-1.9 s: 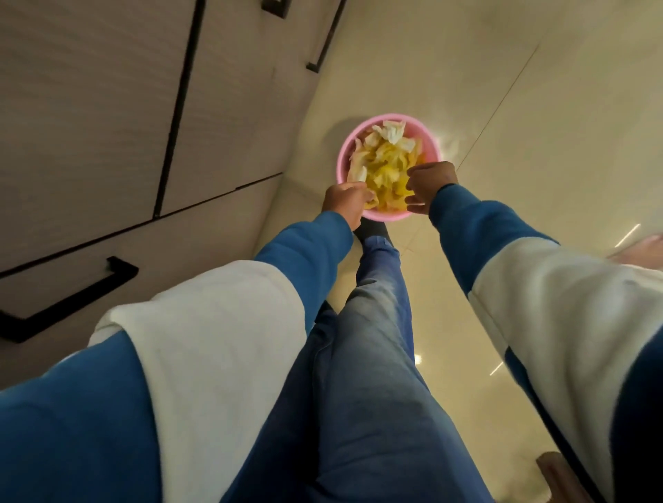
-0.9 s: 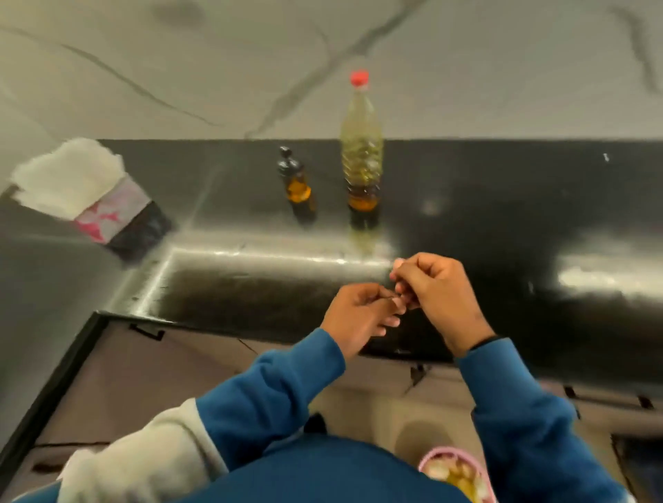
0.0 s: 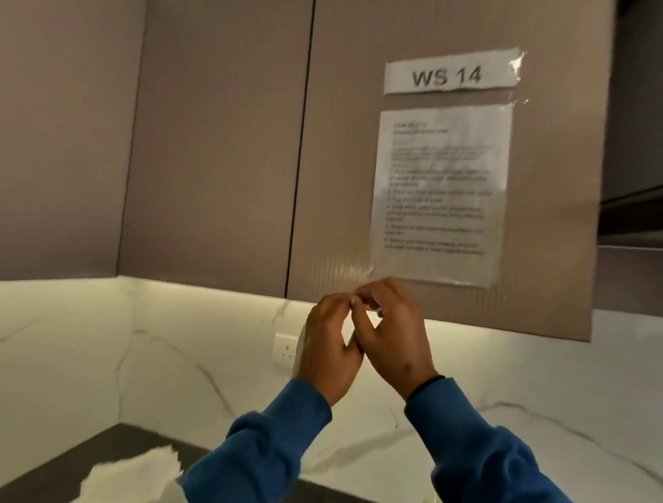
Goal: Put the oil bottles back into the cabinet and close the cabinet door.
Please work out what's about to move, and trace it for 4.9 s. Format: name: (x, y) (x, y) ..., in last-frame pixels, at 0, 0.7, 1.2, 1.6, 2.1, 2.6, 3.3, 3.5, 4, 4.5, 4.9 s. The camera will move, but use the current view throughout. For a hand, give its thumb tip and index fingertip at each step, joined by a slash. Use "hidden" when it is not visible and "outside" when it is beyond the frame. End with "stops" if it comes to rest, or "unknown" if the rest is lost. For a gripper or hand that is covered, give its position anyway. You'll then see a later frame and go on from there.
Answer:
brown cabinet door with WS 14 label: (445, 156) (445, 156) (445, 156) (445, 156) (460, 124) (486, 123) (501, 58) (455, 13) outside (208, 3) (196, 51)
left hand: (359, 329)/(363, 301) (381, 314)/(402, 269) (410, 321)/(407, 273) (500, 334)/(502, 284) (491, 309)/(531, 269) (493, 320)/(552, 270) (625, 247)/(608, 211) outside/(615, 172) outside/(38, 146) outside outside
right hand: (358, 301)/(353, 302) (428, 323)/(455, 263) (470, 281)/(534, 245) (514, 295)/(583, 272) (535, 296)/(583, 286) (556, 288)/(599, 270) (648, 289)/(662, 265) (636, 280)/(624, 246) outside outside outside

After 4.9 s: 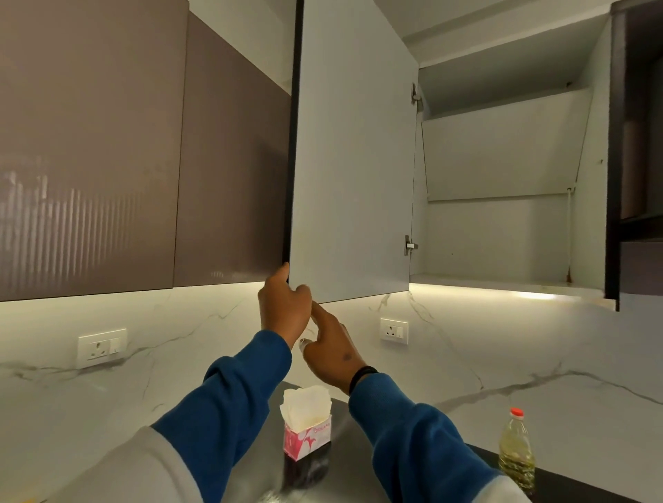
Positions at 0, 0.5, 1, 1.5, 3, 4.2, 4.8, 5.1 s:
brown cabinet door with WS 14 label: (354, 161) (418, 239) stops
small amber oil bottle with black cap: (451, 462) (451, 462) (451, 462) (451, 462) (442, 367) (457, 257) stops
left hand: (301, 283)/(287, 260) (389, 310)/(386, 289) (466, 429)/(456, 410) (463, 460)/(438, 437) (453, 371)/(442, 359) (460, 254)/(458, 251) (457, 254)/(458, 256) (454, 259)/(443, 253)
right hand: (300, 335)/(303, 294) (400, 337)/(398, 311) (479, 407)/(477, 390) (464, 458)/(470, 440) (441, 377)/(440, 364) (453, 259)/(456, 259) (452, 260)/(458, 263) (453, 264)/(465, 265)

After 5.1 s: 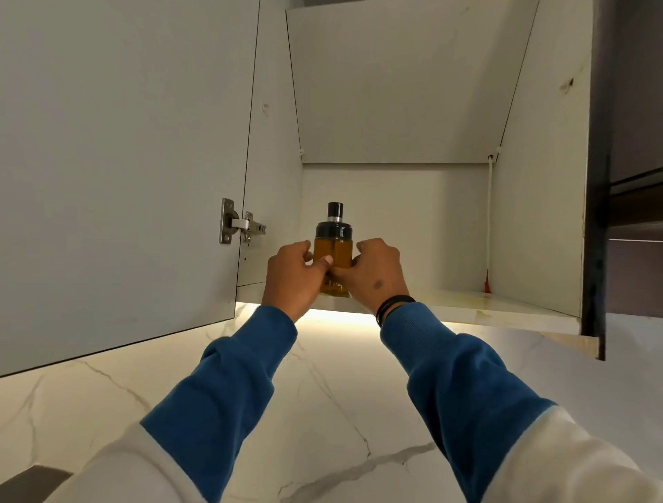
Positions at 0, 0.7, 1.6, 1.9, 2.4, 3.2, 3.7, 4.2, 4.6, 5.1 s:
large clear oil bottle with red cap: outside outside outside outside (424, 429) (438, 187) (427, 213) (437, 206) stops
left hand: (327, 252)/(310, 240) outside/(377, 487) outside outside (432, 484)/(410, 427) (423, 210)/(425, 203) (415, 235)/(408, 225) (405, 259)/(398, 236) (58, 233)/(83, 187) unknown
right hand: (325, 263)/(346, 265) outside/(421, 481) outside outside (395, 466)/(422, 440) (412, 188)/(429, 203) (409, 221)/(435, 214) (407, 236)/(420, 229) (36, 160)/(73, 159) unknown

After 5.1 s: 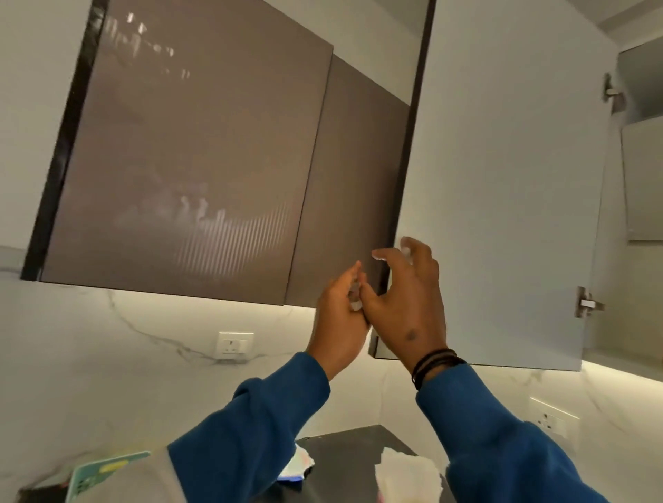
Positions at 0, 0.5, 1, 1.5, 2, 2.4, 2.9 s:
brown cabinet door with WS 14 label: (502, 187) (515, 182) outside outside outside outside outside
left hand: (371, 294)/(364, 265) (421, 319)/(427, 300) outside outside outside outside outside
right hand: (358, 277)/(374, 250) (407, 297)/(415, 277) outside outside outside outside outside

